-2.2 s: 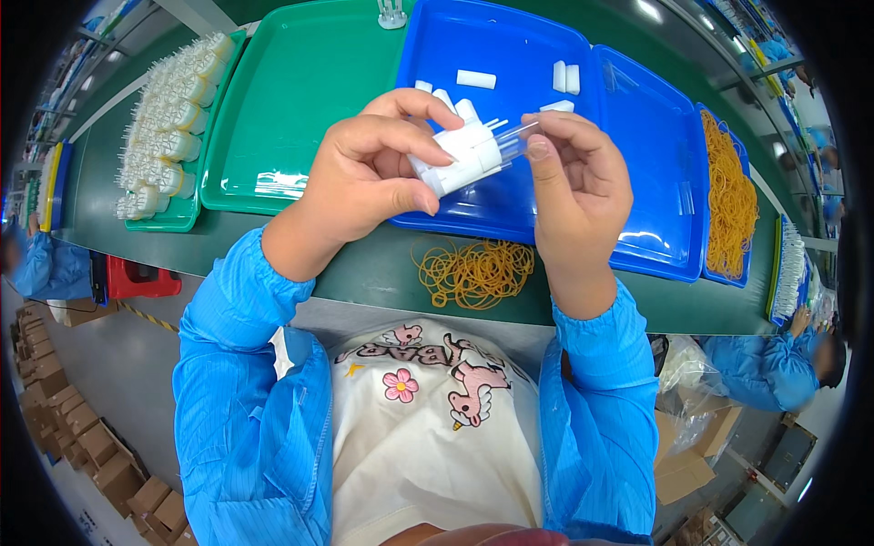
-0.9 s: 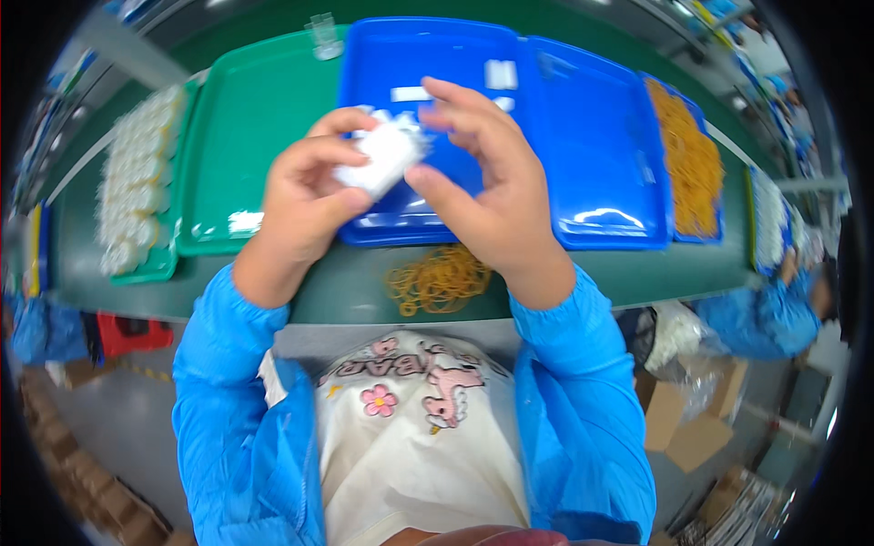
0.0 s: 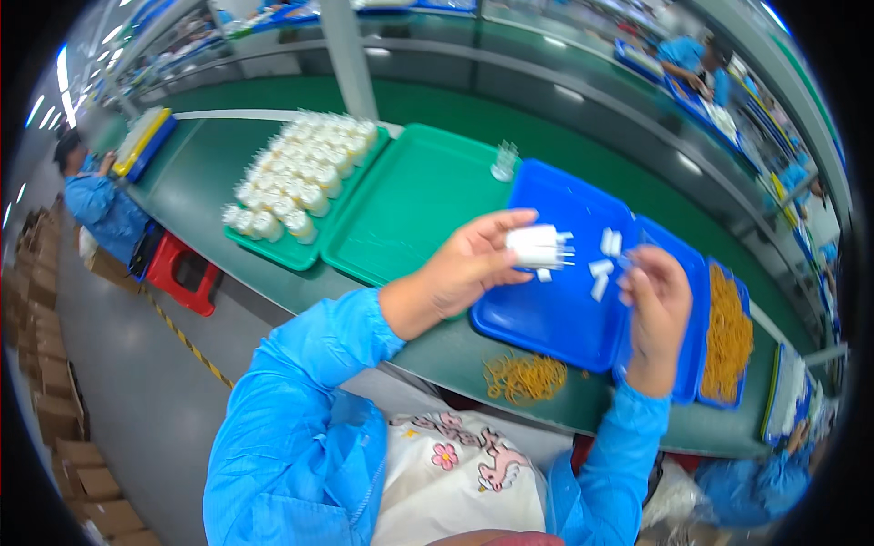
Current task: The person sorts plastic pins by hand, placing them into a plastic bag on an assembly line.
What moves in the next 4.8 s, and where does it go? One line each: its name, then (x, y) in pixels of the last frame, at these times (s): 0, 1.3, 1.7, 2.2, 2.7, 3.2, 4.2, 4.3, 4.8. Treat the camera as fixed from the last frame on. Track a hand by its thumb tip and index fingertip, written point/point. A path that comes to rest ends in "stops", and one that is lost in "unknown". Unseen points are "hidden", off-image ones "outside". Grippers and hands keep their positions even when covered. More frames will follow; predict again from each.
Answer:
pin holder filled with white wedges: (535, 247) (535, 270) (535, 277) (538, 274) (540, 271) (541, 278) (527, 283) (525, 284) (523, 277)
clear plastic sleeve: (621, 259) (566, 274) (555, 282) (558, 277) (554, 272) hidden hidden hidden hidden
left hand: (519, 253)/(536, 223) (526, 290)/(544, 263) (521, 288)/(542, 269) (523, 288)/(545, 268) (524, 298)/(532, 260) (518, 305)/(515, 267) (500, 262)/(534, 242) (502, 256)/(541, 241) (502, 238)/(534, 238)
right hand: (637, 277)/(643, 255) (581, 296)/(589, 274) (577, 296)/(578, 277) (567, 289)/(574, 264) (568, 273)/(584, 248) (525, 290)/(562, 261) (670, 316)/(668, 303) (672, 321)/(671, 309) (642, 279)/(641, 260)

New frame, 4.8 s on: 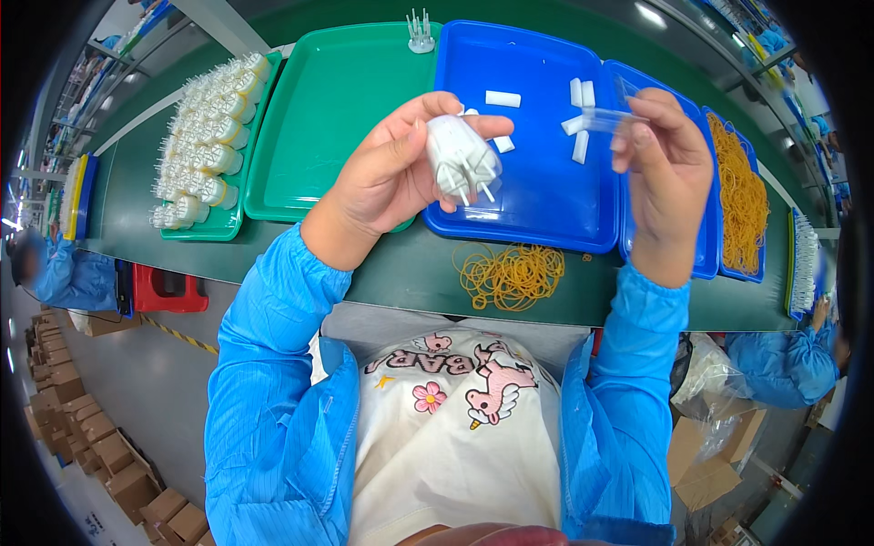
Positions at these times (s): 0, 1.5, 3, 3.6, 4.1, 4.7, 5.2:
pin holder filled with white wedges: (462, 157) (455, 114) (472, 140) (467, 159) (471, 154) stops
clear plastic sleeve: (608, 121) (485, 198) (496, 199) (507, 214) (519, 211) (531, 204) (527, 208)
left hand: (414, 116)/(464, 103) (407, 93)/(446, 95) (425, 107)/(458, 105) (418, 112)/(452, 103) (420, 117)/(454, 108) (424, 111)/(452, 106) (426, 111)/(456, 110)
right hand: (630, 130)/(623, 106) (493, 176)/(483, 122) (502, 187)/(507, 169) (510, 207)/(521, 189) (490, 205)/(508, 180) (506, 188)/(507, 168) (508, 193)/(508, 173)

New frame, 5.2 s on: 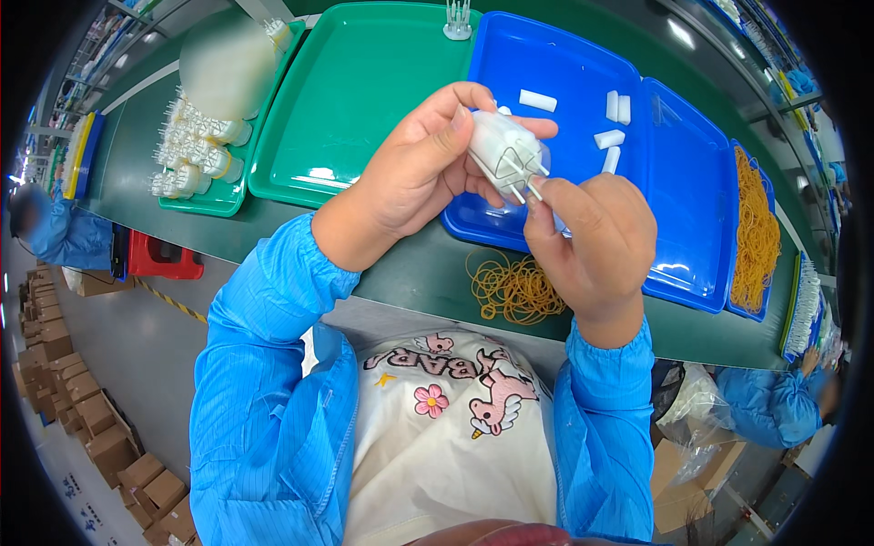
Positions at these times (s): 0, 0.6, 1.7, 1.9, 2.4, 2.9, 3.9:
pin holder filled with white wedges: (505, 154) (516, 153) (511, 162) (506, 162) (514, 153) (505, 112) (526, 146)
clear plastic sleeve: (557, 224) (523, 222) (552, 222) (549, 222) (541, 218) (604, 120) (593, 151)
left hand: (465, 104)/(495, 107) (476, 116)/(500, 117) (462, 112)/(499, 123) (459, 114)/(494, 121) (459, 115)/(491, 113) (472, 103)/(495, 89) (503, 166)/(509, 126)
right hand: (537, 204)/(544, 185) (523, 207)/(553, 172) (534, 199)/(547, 192) (532, 200)/(543, 193) (537, 198)/(552, 185) (637, 137)/(626, 115) (630, 146)/(613, 148)

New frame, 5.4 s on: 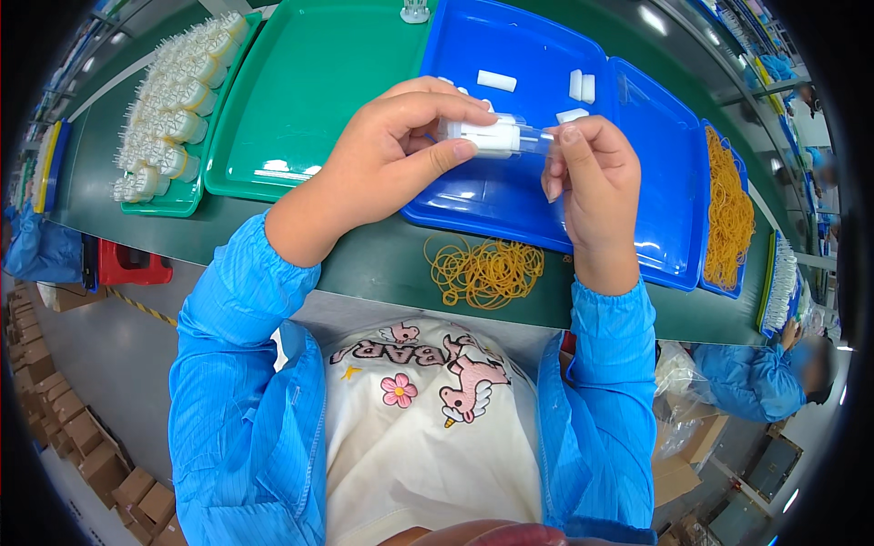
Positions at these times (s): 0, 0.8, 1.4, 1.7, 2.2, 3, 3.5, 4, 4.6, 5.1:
pin holder filled with white wedges: (485, 136) (472, 144) (472, 144) (476, 148) (499, 145) (483, 143) (312, 226) (394, 293) (443, 317) (439, 371)
clear plastic sleeve: (529, 139) (509, 151) (507, 151) (506, 153) (526, 143) hidden hidden hidden hidden hidden
yellow rubber band: hidden hidden hidden hidden hidden hidden hidden (533, 244) (505, 256) (459, 360)
left hand: (461, 148)/(481, 124) (456, 153)/(460, 147) (454, 149)/(459, 142) (457, 154)/(463, 146) (473, 165)/(491, 140) (454, 179)/(461, 133) (364, 236)/(351, 194) (447, 305)/(440, 271) (483, 338)/(491, 276) (437, 394)/(452, 357)
right hand: (563, 129)/(552, 138) (546, 135)/(537, 143) (541, 140)/(536, 147) (537, 139)/(534, 148) (565, 128)/(562, 113) (484, 171)/(531, 118) (528, 286)/(536, 269) (548, 248)/(556, 246) (529, 251)/(526, 250) (480, 369)/(448, 371)

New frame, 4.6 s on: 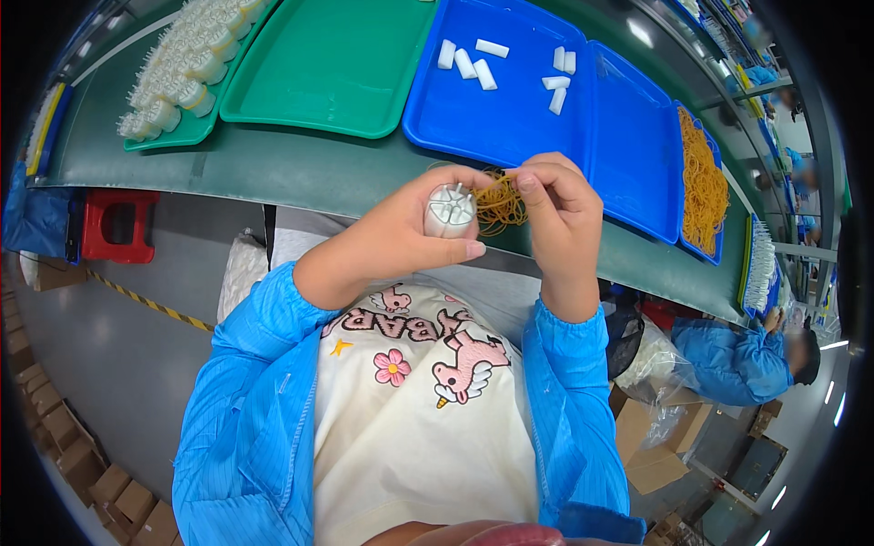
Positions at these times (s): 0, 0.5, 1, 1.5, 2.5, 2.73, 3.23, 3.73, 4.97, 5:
pin holder filled with white wedges: (449, 212) (440, 295) (349, 319) (343, 246) (136, 127) stops
white multi-pin holder: outside outside outside outside outside outside outside outside (485, 59) (485, 60)
yellow rubber band: (501, 179) (459, 276) (379, 287) (339, 245) hidden hidden hidden hidden hidden hidden
white foam wedge: (485, 75) (485, 75) (485, 75) (485, 75) (485, 75) (485, 75) (485, 75) hidden (519, 79) (515, 80)
left hand: (483, 252)/(488, 200) (433, 330)/(446, 297) (377, 342)/(400, 259) (359, 259)/(344, 164) (185, 101)/(153, 97) (309, 49)/(287, 11) (421, 10)/outside (430, 9)/outside (464, 80)/(479, 48) (464, 82)/(480, 50)
right hand: (522, 176)/(519, 178) (489, 252)/(456, 256) (473, 321)/(445, 273) (423, 259)/(423, 199) (596, 206)/(597, 199) (578, 203)/(580, 196) (551, 172)/(553, 155) (481, 106)/(480, 97) (544, 80)/(555, 57) (539, 81)/(550, 58)

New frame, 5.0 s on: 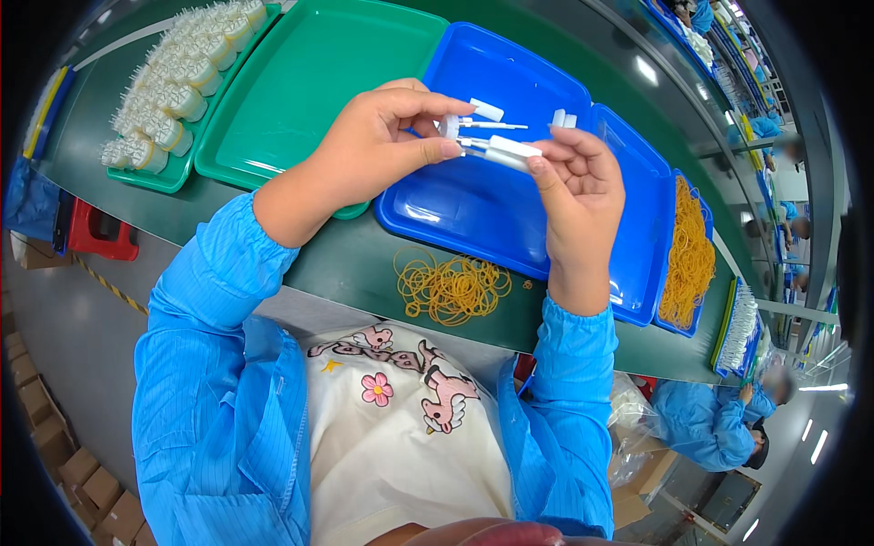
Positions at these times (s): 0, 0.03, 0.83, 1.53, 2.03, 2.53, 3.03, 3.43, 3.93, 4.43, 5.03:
white multi-pin holder: (471, 135) (472, 136) (460, 126) (461, 121) (467, 120) (463, 123) (462, 134) (470, 143) (445, 93) (434, 73) (463, 117)
white foam wedge: (508, 157) (503, 158) (466, 142) (461, 135) (443, 132) (442, 135) (461, 151) (470, 164) (449, 104) (441, 86) (467, 133)
white foam wedge: hidden hidden (531, 177) (517, 143) (514, 144) (499, 145) (514, 151) (503, 159) (452, 90) (434, 79) (467, 123)
white foam wedge: (446, 135) (446, 135) (446, 135) (446, 135) (446, 135) (446, 135) (446, 135) (446, 135) (446, 135) (455, 155) (534, 134)
left hand: (447, 153)/(469, 115) (447, 155)/(470, 118) (444, 130)/(459, 105) (435, 122)/(448, 100) (416, 108)/(424, 95) (412, 110)/(421, 99) (434, 127)/(439, 113) (448, 140)/(454, 124) (428, 107)/(442, 84) (414, 74)/(426, 59) (439, 122)/(455, 96)
right hand: (535, 161)/(553, 133) (530, 162)/(547, 134) (533, 178)/(539, 158) (532, 161)/(537, 145) (520, 158)/(528, 133) (505, 160)/(513, 134) (519, 163)/(527, 139) (509, 171)/(516, 145) (497, 158)/(508, 137) (465, 171)/(470, 162) (546, 141)/(553, 130)

